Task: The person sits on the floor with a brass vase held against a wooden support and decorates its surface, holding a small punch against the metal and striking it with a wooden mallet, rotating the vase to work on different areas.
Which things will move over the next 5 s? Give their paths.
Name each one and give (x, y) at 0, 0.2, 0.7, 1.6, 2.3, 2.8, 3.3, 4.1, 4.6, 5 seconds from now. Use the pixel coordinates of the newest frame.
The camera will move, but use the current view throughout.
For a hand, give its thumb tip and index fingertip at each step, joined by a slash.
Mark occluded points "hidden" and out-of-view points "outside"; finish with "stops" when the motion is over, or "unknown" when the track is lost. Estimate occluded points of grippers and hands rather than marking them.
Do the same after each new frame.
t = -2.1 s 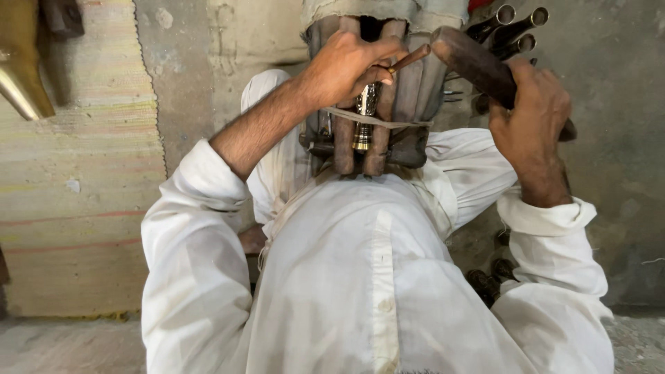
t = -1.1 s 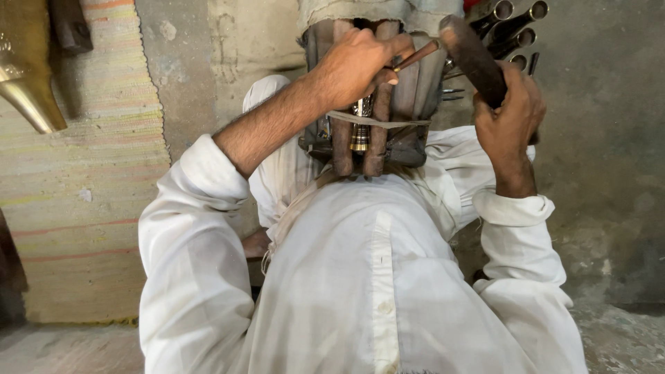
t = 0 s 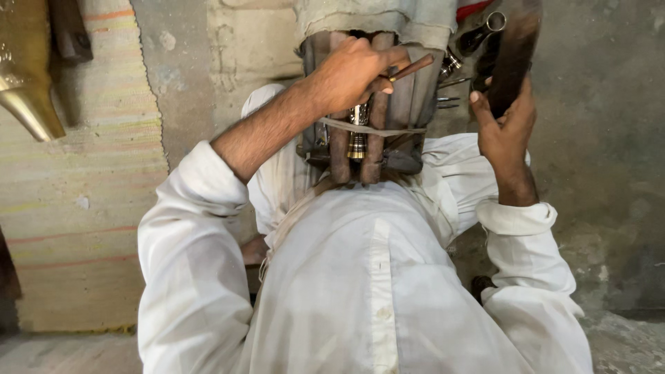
dark wooden mallet stick: (506, 73) (505, 76) (479, 103) (378, 71) (468, 102) (495, 74) (487, 84) (513, 76) (496, 80) (528, 83)
small metal punch: (409, 69) (409, 68) (399, 48) (289, 43) (401, 71) (391, 72) (396, 71) (397, 75) stops
left hand: (388, 87)/(398, 61) (386, 88)/(399, 59) (388, 73)/(392, 43) (307, 60)/(297, 39) (384, 94)/(397, 62) (383, 93)/(386, 64) (385, 92)/(386, 65) (386, 94)/(393, 67) (383, 96)/(392, 71) (375, 87)/(394, 71)
right hand: (472, 99)/(491, 80) (473, 102)/(494, 78) (468, 116)/(475, 93) (337, 91)/(373, 71) (442, 112)/(453, 97) (466, 86)/(484, 64) (484, 92)/(489, 71) (486, 90)/(495, 74) (491, 93)/(509, 73) (500, 98)/(510, 80)

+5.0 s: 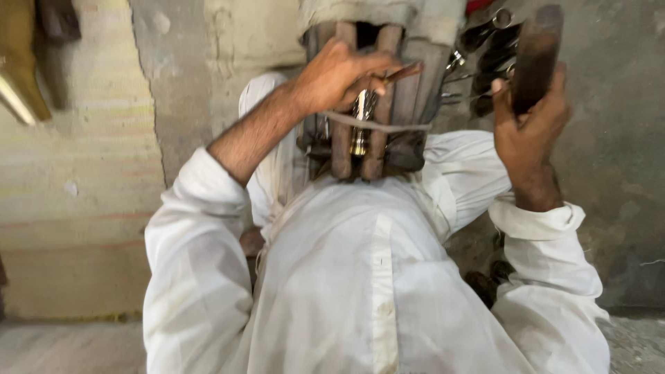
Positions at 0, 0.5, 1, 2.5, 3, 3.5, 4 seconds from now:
dark wooden mallet stick: (530, 81) (528, 75) (502, 77) (510, 76) (533, 71) (537, 69) (429, 69)
small metal punch: (400, 73) (395, 64) (393, 66) (403, 65) (402, 67) (403, 57) (324, 45)
left hand: (376, 79)/(396, 63) (385, 85)/(391, 57) (384, 86)/(387, 59) (389, 87)/(396, 58) (389, 87)/(396, 60) (390, 83)/(396, 51) (338, 65)/(329, 42)
right hand: (500, 96)/(512, 78) (502, 79)/(522, 67) (503, 88)/(505, 62) (491, 84)/(506, 67) (491, 81)/(513, 68) (501, 80)/(513, 63) (393, 81)/(410, 64)

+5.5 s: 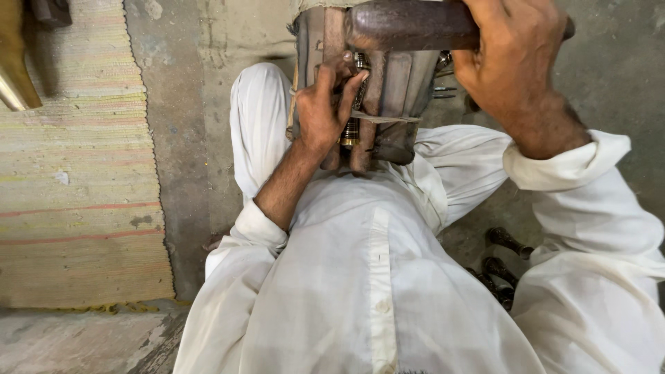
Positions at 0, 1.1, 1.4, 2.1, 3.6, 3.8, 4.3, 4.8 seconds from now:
dark wooden mallet stick: (459, 25) (484, 5) (475, 13) (484, 28) (482, 33) (492, 28) (483, 22) (488, 16)
small metal punch: (348, 57) (354, 56) (352, 57) (330, 61) hidden hidden (358, 60) (358, 59)
left hand: (359, 77)/(341, 59) (363, 77)/(347, 53) (363, 77)/(348, 54) (344, 70)/(327, 55) (360, 82)/(345, 58) (359, 81)/(344, 58) (361, 81)/(347, 55) (361, 80)/(348, 53)
right hand: (471, 35)/(462, 15) (492, 24)/(479, 10) (494, 23)/(479, 7) (466, 45)/(464, 16) (472, 34)/(466, 14) (485, 35)/(479, 10) (467, 42)/(470, 16) (480, 38)/(482, 19)

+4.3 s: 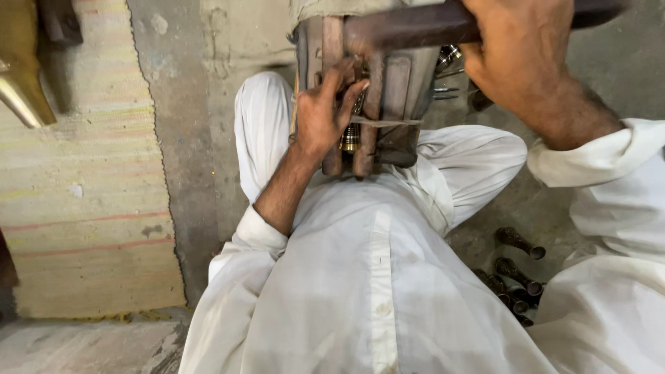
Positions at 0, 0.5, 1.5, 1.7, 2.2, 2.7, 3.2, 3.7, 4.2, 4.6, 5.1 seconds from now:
dark wooden mallet stick: (482, 22) (488, 16) (387, 59) (371, 59) (439, 59) (482, 40) (480, 27) (486, 30) (487, 21) (500, 33) (484, 38)
small metal punch: (359, 64) (359, 64) (298, 64) (295, 74) (365, 65) (362, 67) (362, 68) (364, 69) (367, 66) (363, 69) (366, 75)
left hand: (362, 85)/(348, 60) (363, 84)/(349, 59) (318, 83)/(300, 63) (314, 91)/(297, 71) (366, 91)/(359, 58) (364, 89)/(355, 58) (364, 91)/(354, 60) (367, 90)/(356, 57) (368, 90)/(360, 57) (365, 89)/(357, 59) (364, 98)/(362, 69)
right hand: (467, 42)/(469, 17) (480, 38)/(482, 18) (356, 81)/(374, 54) (337, 82)/(362, 60) (420, 76)/(416, 50) (473, 52)/(473, 23) (480, 45)/(483, 29) (471, 43)/(484, 26) (483, 43)/(492, 25) (480, 53)/(478, 27) (471, 54)/(474, 32)

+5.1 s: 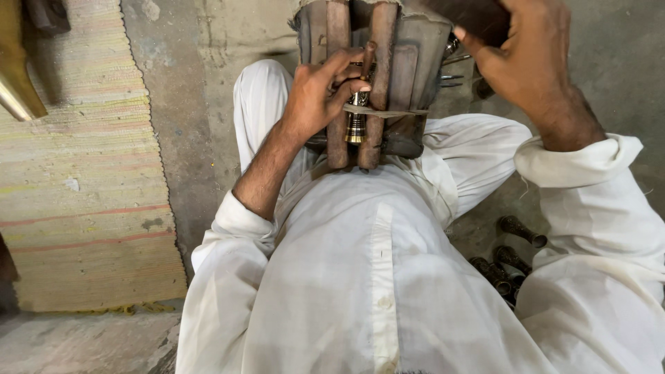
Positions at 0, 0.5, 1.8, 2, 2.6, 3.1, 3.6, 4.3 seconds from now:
dark wooden mallet stick: (490, 21) (490, 25) (496, 10) (497, 24) (478, 74) (426, 110) (386, 47) (411, 44)
small metal punch: (367, 61) (369, 62) (370, 62) (373, 72) (320, 50) (316, 55) (311, 62) (335, 48)
left hand: (365, 85)/(363, 55) (367, 85)/(363, 54) (365, 87)/(365, 55) (366, 89)/(371, 59) (334, 73)/(325, 51) (332, 77)/(320, 57) (327, 85)/(316, 59) (352, 66)/(337, 42)
right hand: (476, 39)/(480, 15) (488, 40)/(483, 9) (491, 34)/(494, 5) (495, 38)/(494, 15) (462, 93)/(469, 70) (401, 122)/(406, 115) (356, 64)/(381, 50) (382, 66)/(386, 47)

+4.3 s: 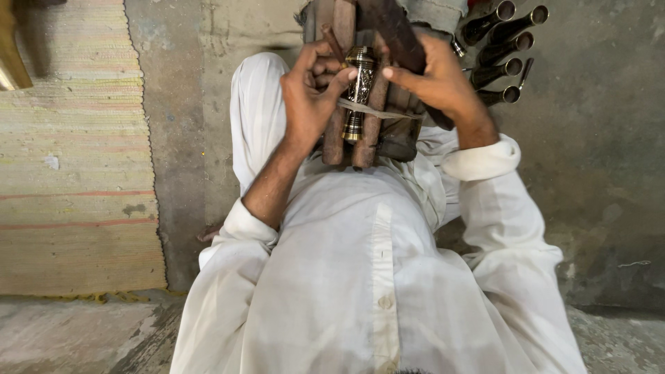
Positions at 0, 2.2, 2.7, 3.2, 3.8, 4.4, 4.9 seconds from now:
dark wooden mallet stick: (410, 54) hidden (476, 12) (501, 13) (487, 7) (488, 20) (489, 17)
small metal punch: (337, 50) (353, 61) (358, 60) (359, 60) stops
left hand: (351, 70)/(338, 45) (361, 79)/(344, 72) (362, 80)/(348, 58) (364, 81)/(350, 56) stops

